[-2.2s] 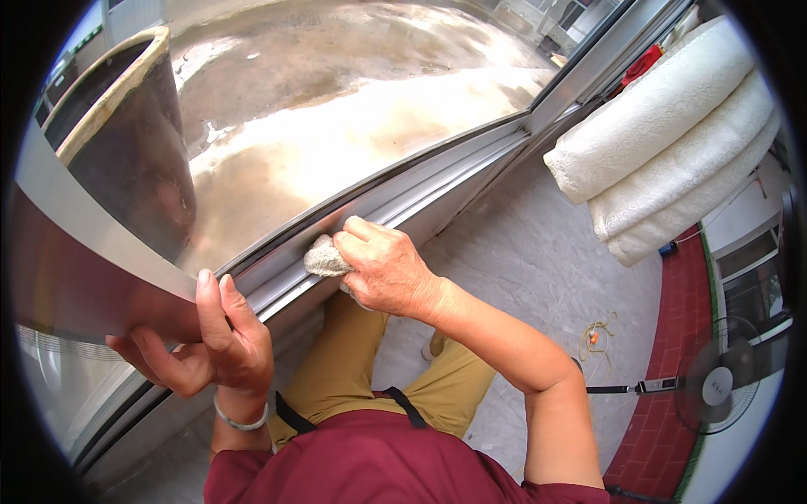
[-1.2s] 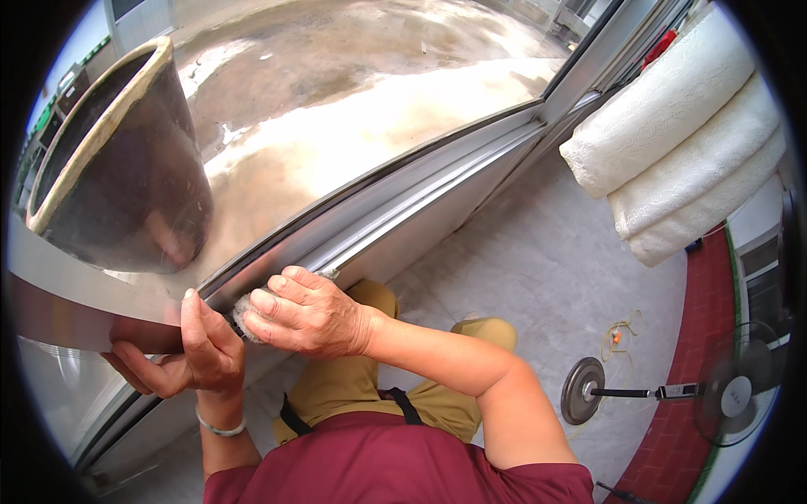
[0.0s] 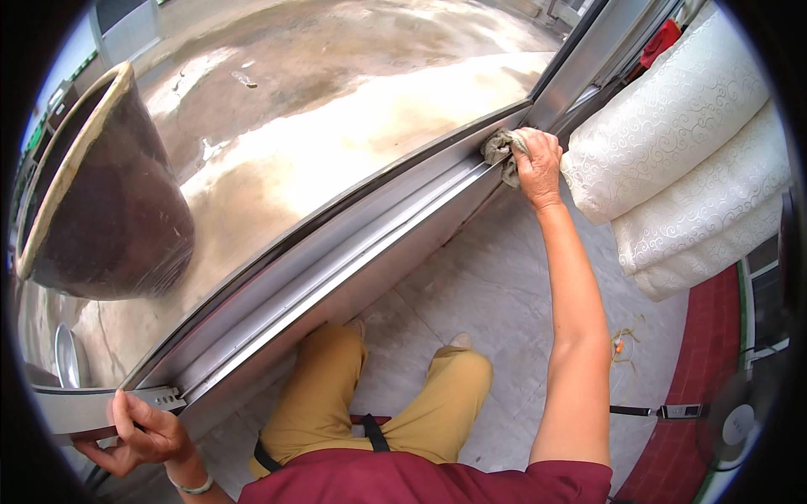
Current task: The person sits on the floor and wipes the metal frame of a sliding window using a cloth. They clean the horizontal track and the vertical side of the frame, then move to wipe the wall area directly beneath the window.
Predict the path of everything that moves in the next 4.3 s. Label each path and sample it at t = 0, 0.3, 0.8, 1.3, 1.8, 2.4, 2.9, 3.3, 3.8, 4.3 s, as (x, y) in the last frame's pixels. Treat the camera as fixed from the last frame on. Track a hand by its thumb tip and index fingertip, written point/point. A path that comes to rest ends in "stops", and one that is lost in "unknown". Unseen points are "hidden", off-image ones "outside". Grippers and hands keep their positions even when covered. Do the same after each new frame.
grey-beige cleaning cloth: (502, 151) (527, 138) (494, 157) (343, 254) (195, 389) (223, 349) (321, 280) (248, 360) (198, 368) (371, 225)
left hand: (118, 397)/(114, 388) (117, 400)/(114, 393) (127, 395)/(122, 388) (130, 395)/(138, 385) (142, 391)/(138, 388) (131, 388)/(132, 383) (136, 398)/(140, 394) (136, 393)/(128, 388) (127, 387)/(124, 383) (127, 391)/(121, 384)
right hand: (512, 145)/(515, 132) (534, 129)/(536, 117) (502, 144)/(507, 142) (360, 247)/(367, 240) (209, 387)/(196, 382) (256, 352)/(232, 358) (355, 278)/(328, 280) (201, 402)/(201, 398) (230, 385)/(214, 385) (395, 225)/(384, 219)

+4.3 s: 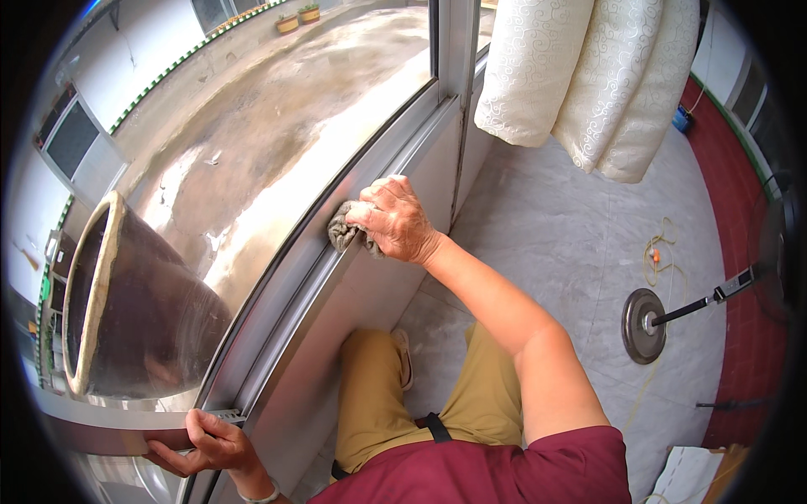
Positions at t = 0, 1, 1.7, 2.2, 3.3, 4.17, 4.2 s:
grey-beige cleaning cloth: (347, 228) (442, 95) (377, 177) (312, 339) (289, 253) (372, 171) (378, 161)
left hand: (194, 412)/(189, 410) (284, 375)/(276, 364) (292, 354)/(286, 340) (304, 303)/(292, 276) (311, 302)/(313, 266) (378, 200)/(399, 156) (384, 192)/(404, 150)
right hand: (366, 221)/(353, 219) (455, 100)/(452, 87) (389, 188)/(386, 168) (294, 348)/(314, 289) (317, 368)/(300, 337) (465, 355)/(460, 357) (466, 356)/(461, 358)

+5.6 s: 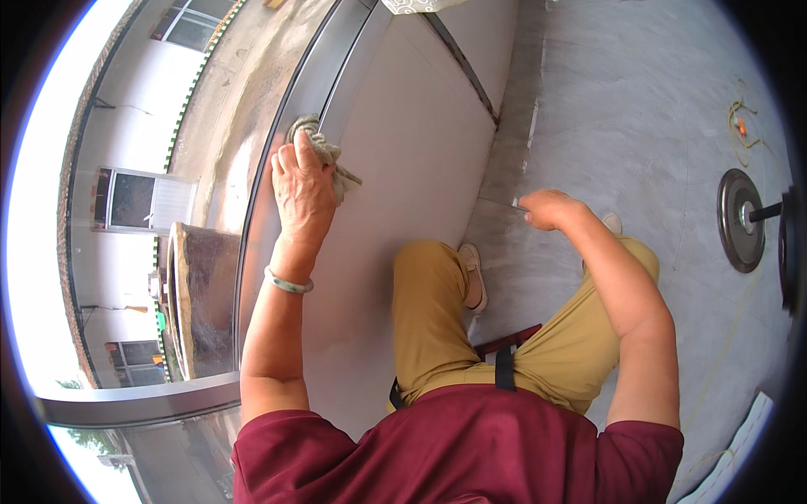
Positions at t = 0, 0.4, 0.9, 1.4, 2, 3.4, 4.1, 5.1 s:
grey-beige cleaning cloth: (318, 146) (280, 310) (276, 336) (289, 253) (323, 127) (346, 19) (362, 34) (276, 331)
left hand: (324, 166)/(303, 128) (294, 325)/(265, 307) (291, 353)/(268, 330) (306, 270)/(282, 243) (337, 141)/(322, 119) outside (363, 46)/(351, 27) (296, 346)/(268, 334)
right hand: (527, 218)/(528, 209) (545, 213)/(544, 203) (543, 227)/(545, 221) (523, 244)/(511, 240) (514, 261)/(508, 255) (487, 273)/(487, 273) (526, 236)/(519, 234) (534, 214)/(532, 207)

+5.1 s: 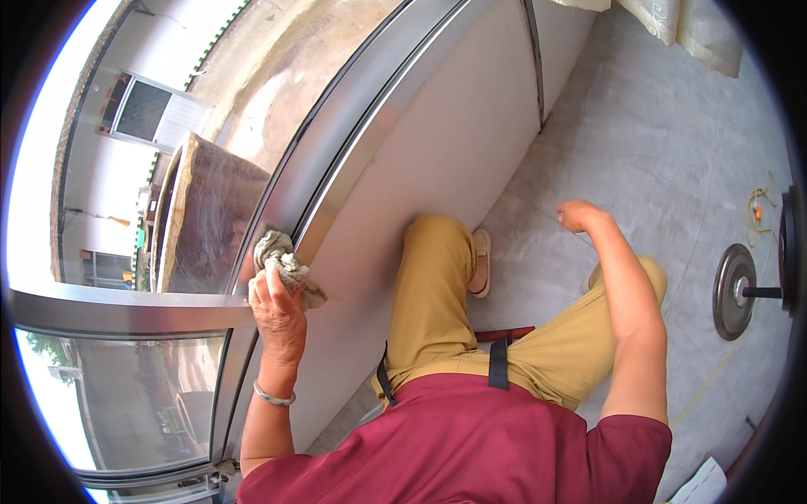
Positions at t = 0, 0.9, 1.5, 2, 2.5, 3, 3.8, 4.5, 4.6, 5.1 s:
grey-beige cleaning cloth: (282, 261) (331, 176) (422, 57) (478, 3) (489, 13) (464, 8) (290, 250) (292, 221) (305, 204) (428, 100)
left hand: (298, 284)/(275, 261) (342, 197)/(328, 155) (426, 72)/(420, 32) (476, 11)/outside outside (470, 23)/(457, 3) (298, 272)/(280, 246) (307, 260)/(309, 230) (325, 242)/(326, 211) (427, 150)/(445, 121)
right hand: (560, 219)/(559, 213) (544, 243)/(534, 238) (536, 253)/(528, 248) (520, 259)/(516, 257) (532, 250)/(527, 248) (549, 229)/(547, 228) (563, 224)/(562, 215) (548, 240)/(551, 234) (548, 238)/(551, 234) (562, 241)/(561, 239)

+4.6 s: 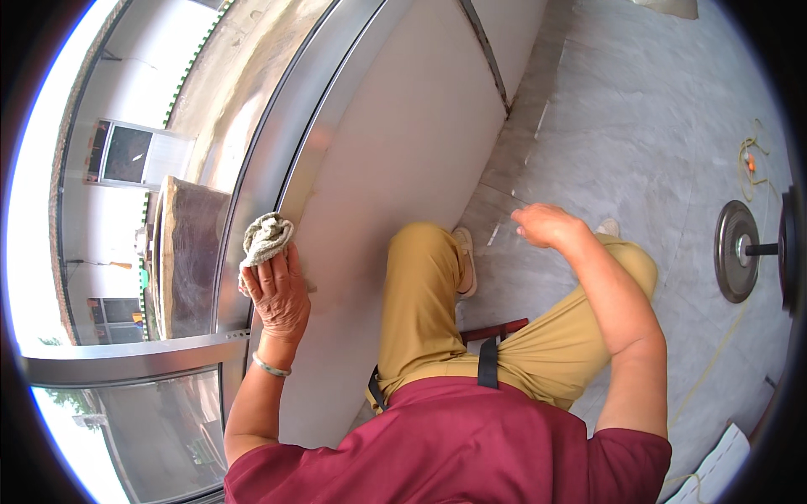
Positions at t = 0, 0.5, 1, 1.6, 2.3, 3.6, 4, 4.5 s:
grey-beige cleaning cloth: (267, 239) (370, 114) (425, 11) (363, 242) (257, 265) (354, 13) outside (381, 18)
left hand: (293, 271)/(287, 243) (378, 163)/(390, 131) (431, 54)/(440, 29) (362, 284)/(373, 258) (281, 287)/(257, 262) outside outside (391, 31)/(377, 4)
right hand: (521, 230)/(524, 224) (536, 231)/(535, 228) (546, 231)/(536, 224) (544, 220)/(544, 213) (536, 223)/(534, 217) (513, 254)/(509, 252) (515, 243)/(511, 241) (537, 220)/(534, 216)

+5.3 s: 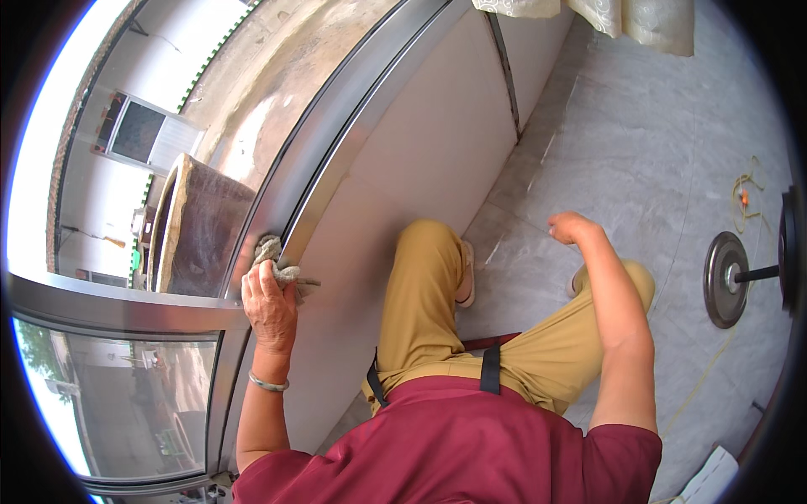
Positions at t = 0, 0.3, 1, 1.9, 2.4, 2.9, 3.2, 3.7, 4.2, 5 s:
grey-beige cleaning cloth: (275, 262) (275, 280) (323, 180) (429, 45) (407, 18) (420, 11) (446, 26) (460, 86) (365, 214) (290, 213)
left hand: (291, 280)/(269, 258) (288, 313)/(269, 267) (330, 196)/(323, 156) (430, 47)/(424, 21) (461, 9)/(451, 4) (465, 4)/outside (474, 41)/(476, 37) (455, 122)/(464, 108) (364, 256)/(373, 231) (315, 253)/(317, 225)
right hand: (551, 232)/(550, 224) (550, 238)/(552, 233) (511, 250)/(513, 244) (520, 259)/(514, 253) (514, 259)/(511, 256) (511, 247)/(509, 246) (509, 249)/(507, 249) (533, 245)/(527, 244) (547, 238)/(547, 233) (533, 245)/(536, 241)

